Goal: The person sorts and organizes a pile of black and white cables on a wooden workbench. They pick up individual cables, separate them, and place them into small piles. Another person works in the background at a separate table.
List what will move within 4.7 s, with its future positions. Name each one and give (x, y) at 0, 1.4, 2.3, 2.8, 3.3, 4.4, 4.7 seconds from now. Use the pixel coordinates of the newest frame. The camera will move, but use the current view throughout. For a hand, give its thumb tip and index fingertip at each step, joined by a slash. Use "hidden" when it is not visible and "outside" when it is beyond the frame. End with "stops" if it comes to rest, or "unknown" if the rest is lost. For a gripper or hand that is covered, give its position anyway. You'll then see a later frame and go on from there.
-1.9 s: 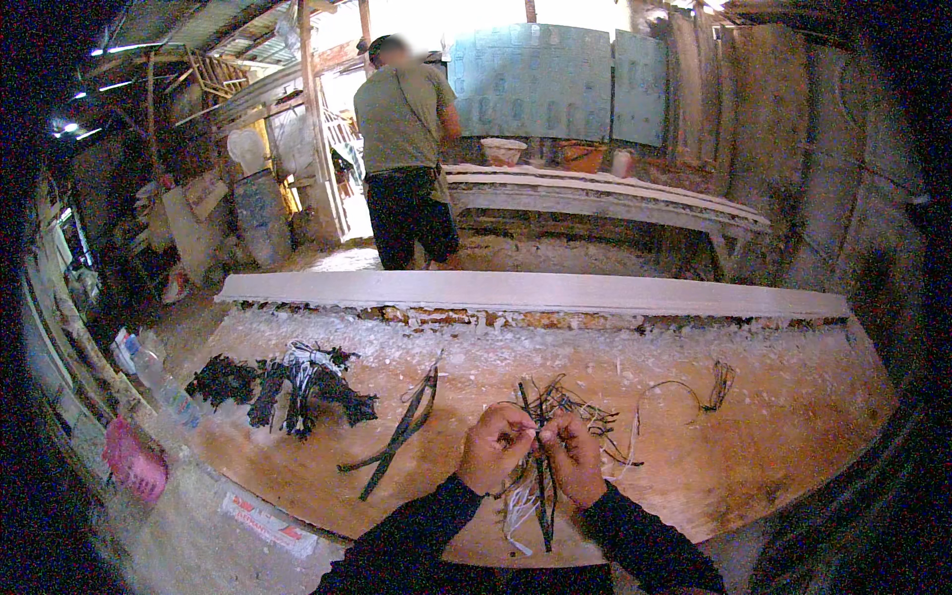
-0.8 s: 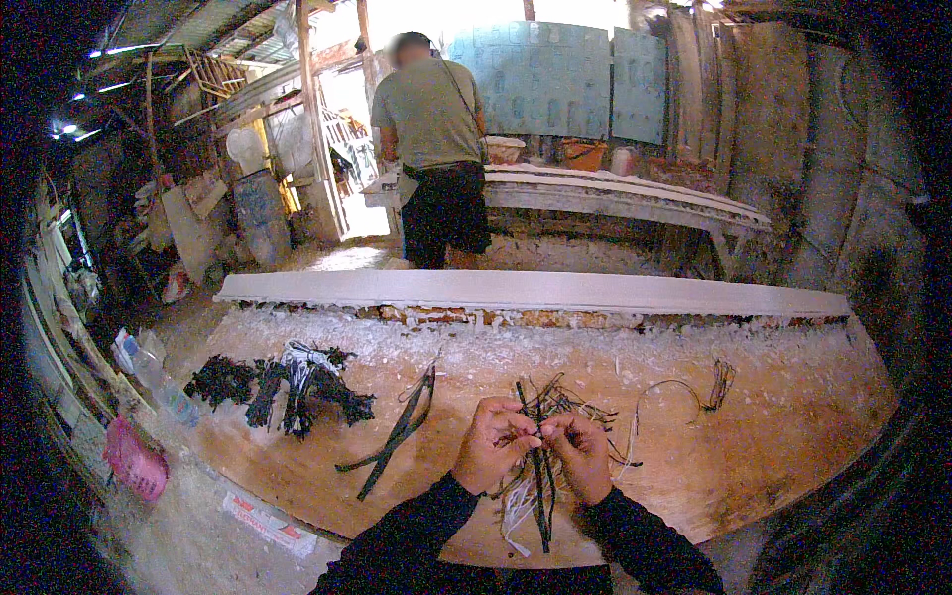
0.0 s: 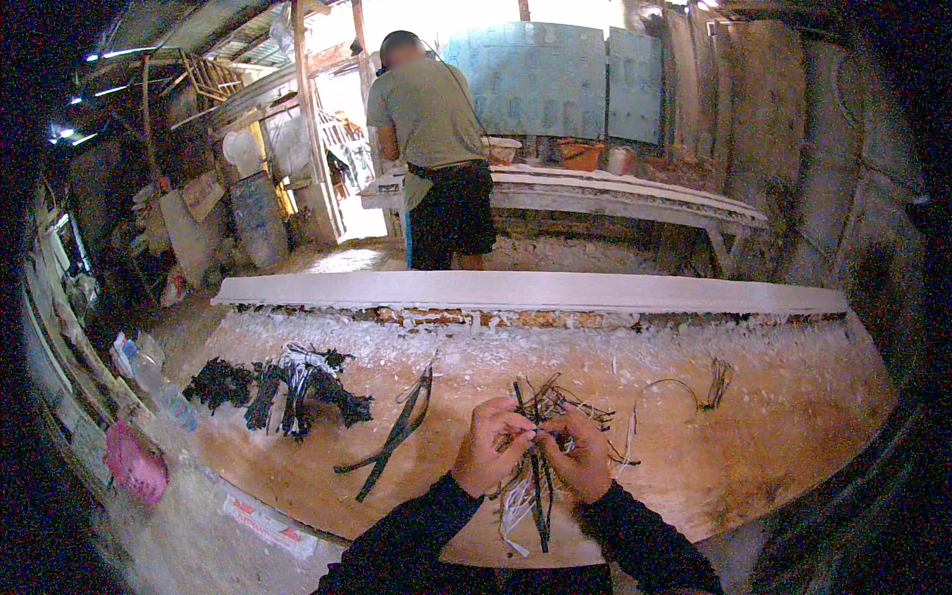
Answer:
left hand: (528, 436)/(525, 425) (533, 437)/(534, 427) (525, 432)/(527, 431) (516, 424)/(513, 421) (529, 443)/(535, 432) (512, 428)/(515, 417) (506, 419)/(510, 413)

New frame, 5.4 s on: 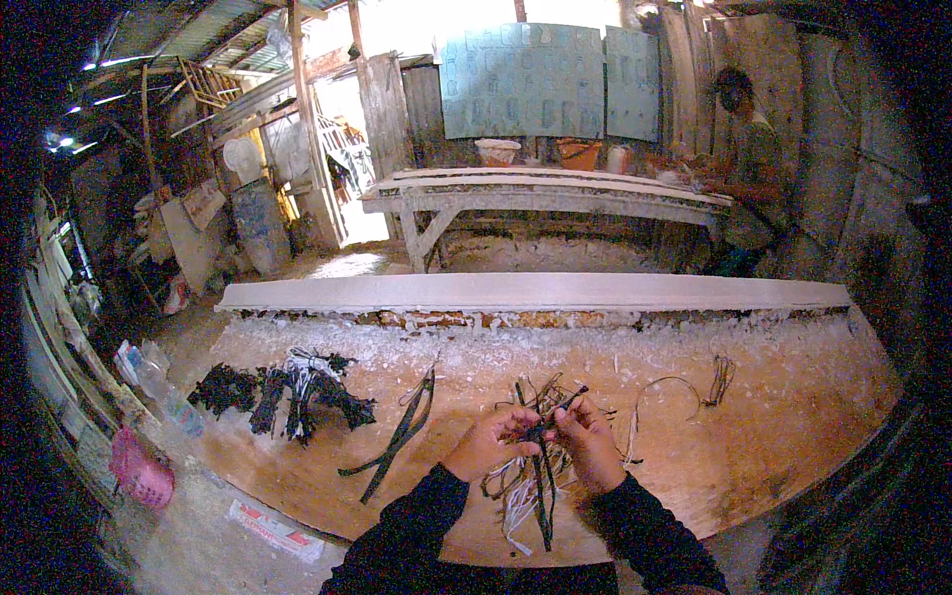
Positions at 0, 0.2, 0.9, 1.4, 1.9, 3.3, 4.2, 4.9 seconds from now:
thin black cable: (547, 421) (547, 423) (549, 420) (523, 420) (539, 429) (530, 421) (507, 433) (563, 431)
left hand: (538, 446)/(537, 426) (538, 443)/(535, 429) (522, 425)/(527, 431) (499, 410)/(500, 408) (532, 451)/(523, 450) (514, 422)/(510, 420) (494, 409)/(493, 406) (552, 463)/(548, 461)
right hand: (559, 413)/(561, 415) (565, 410)/(564, 410) (555, 423)/(557, 402) (551, 434)/(544, 425) (558, 423)/(566, 405) (545, 431)/(552, 430) (524, 469)/(518, 461) (573, 407)/(582, 409)

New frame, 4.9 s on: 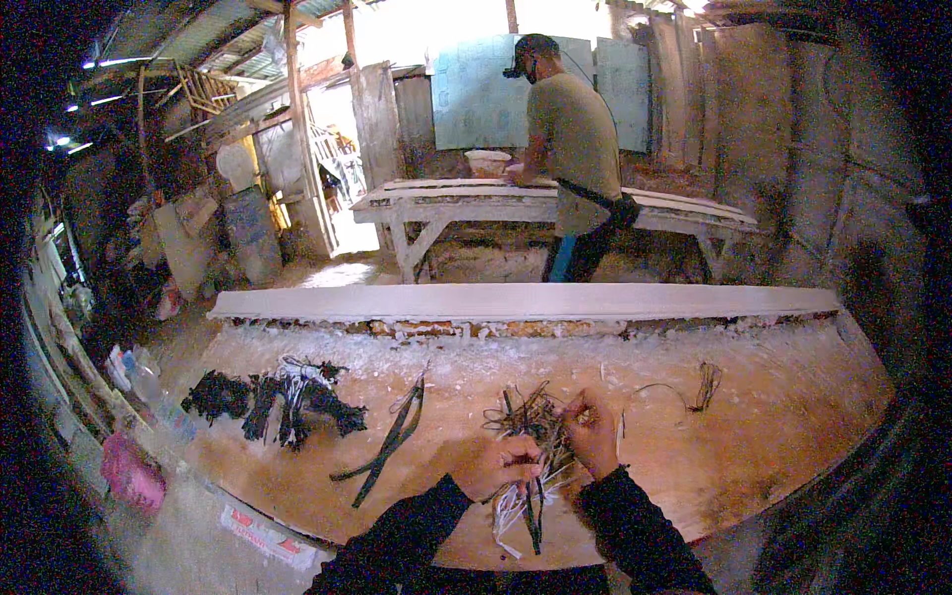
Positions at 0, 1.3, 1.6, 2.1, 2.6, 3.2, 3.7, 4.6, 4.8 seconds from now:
thin black cable: (550, 437) (513, 441) (546, 439) (539, 420) (492, 446) (552, 435) (535, 421) (523, 432) (551, 433)
left hand: (539, 468)/(536, 466) (509, 436)/(510, 432) (537, 469)/(531, 471) (510, 436)/(509, 433) (484, 416)/(485, 413) (547, 470)/(541, 469) (514, 432)/(512, 435) (515, 428)/(515, 428) (538, 456)/(540, 460)
right hand: (560, 414)/(569, 415) (519, 454)/(527, 453) (555, 422)/(557, 419) (555, 414)/(559, 408) (507, 480)/(499, 467) (558, 418)/(559, 414) (555, 414)/(562, 411) (537, 435)/(539, 427) (559, 418)/(564, 416)

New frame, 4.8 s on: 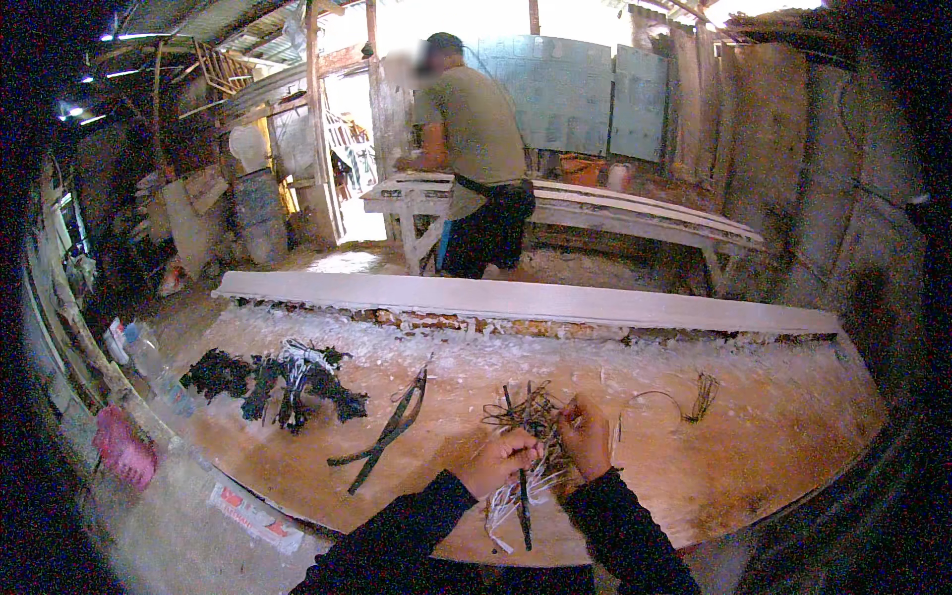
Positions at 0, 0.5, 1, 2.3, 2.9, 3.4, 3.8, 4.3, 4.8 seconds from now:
thin black cable: (549, 431) (537, 422) (500, 419) (554, 426) (528, 427) (513, 401) (513, 394) (505, 388) (550, 383)
left hand: (535, 453)/(537, 457) (514, 434)/(518, 437) (468, 405)/(470, 408) (523, 433)/(536, 425) (519, 424)/(525, 415) (486, 387)/(487, 383) (472, 378)/(470, 373) (449, 371)/(451, 365) (482, 400)/(489, 393)
right hand: (558, 417)/(563, 415) (553, 413)/(556, 408) (524, 434)/(530, 433) (567, 411)/(575, 415) (529, 442)/(533, 426) (534, 427)/(535, 408) (544, 419)/(537, 412) (565, 408)/(562, 418) (630, 377)/(616, 366)

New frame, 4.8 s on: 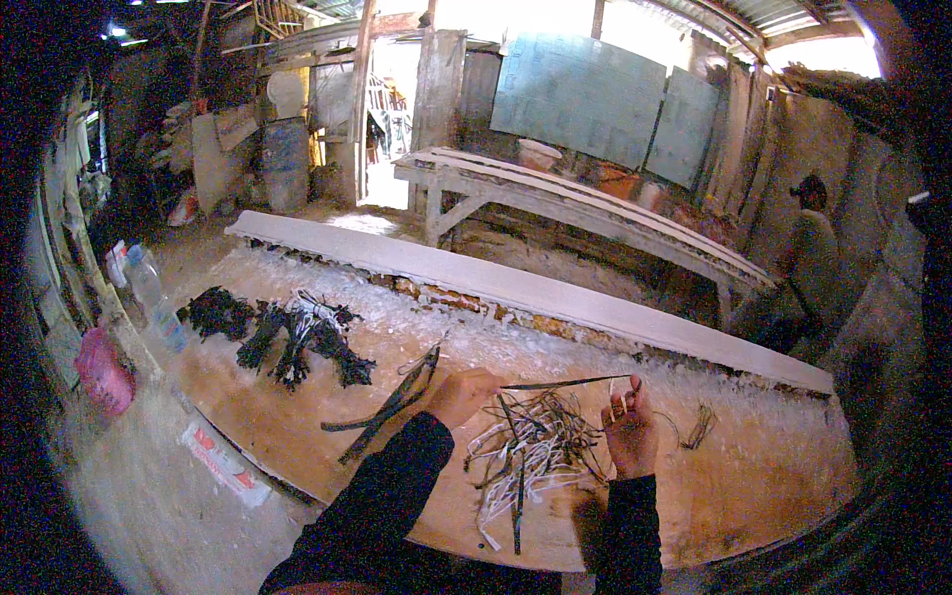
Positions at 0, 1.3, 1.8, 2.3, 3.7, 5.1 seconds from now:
thin black cable: (565, 384) (525, 394) (534, 399) (533, 402) (531, 391) (524, 386)
left hand: (492, 389)/(501, 383) (536, 419)/(536, 416) (537, 421)/(537, 421) (524, 403)/(525, 408) (534, 419)/(534, 421) (531, 414)/(530, 413)
right hand: (645, 394)/(634, 380) (544, 435)/(547, 428) (544, 434)/(546, 437) (537, 443)/(535, 441) (542, 435)/(545, 431) (541, 440)/(534, 429)

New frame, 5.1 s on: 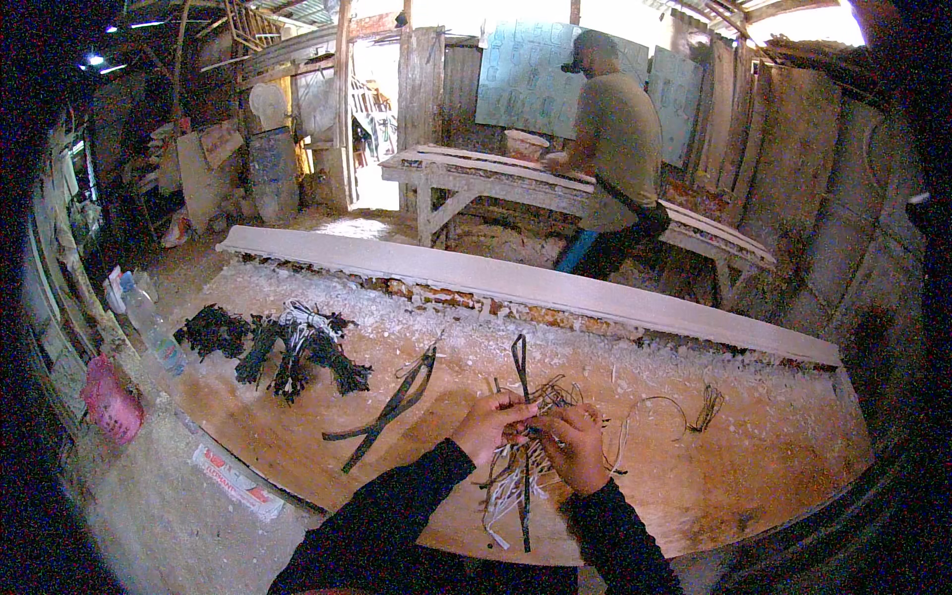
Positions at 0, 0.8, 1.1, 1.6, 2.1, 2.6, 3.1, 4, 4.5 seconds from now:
thin black cable: (522, 381) (517, 391) (517, 389) (529, 384) (538, 383) (548, 385) (561, 404) (545, 419) (546, 418)
right hand: (543, 434)/(534, 424) (549, 420)/(551, 411) (544, 422)/(543, 421) (542, 426)/(541, 431) (550, 420)/(545, 423) stops

